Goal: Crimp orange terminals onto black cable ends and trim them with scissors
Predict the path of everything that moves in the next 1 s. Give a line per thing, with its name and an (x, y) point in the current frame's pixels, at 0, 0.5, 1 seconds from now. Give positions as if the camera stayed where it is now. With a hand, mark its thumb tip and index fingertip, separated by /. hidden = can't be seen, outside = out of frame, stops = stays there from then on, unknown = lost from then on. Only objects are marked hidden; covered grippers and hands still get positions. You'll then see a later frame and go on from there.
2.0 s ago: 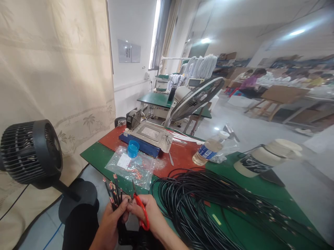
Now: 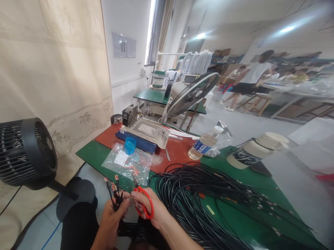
bundle of black cables with orange ends: (116, 198) (115, 198) (110, 194)
red-handled scissors: (142, 198) (140, 206) (135, 212)
left hand: (130, 198)/(131, 199) (128, 196)/(128, 195) (124, 193)/(124, 191)
right hand: (131, 191)/(137, 205) (125, 206)/(135, 211) (131, 208)/(128, 207)

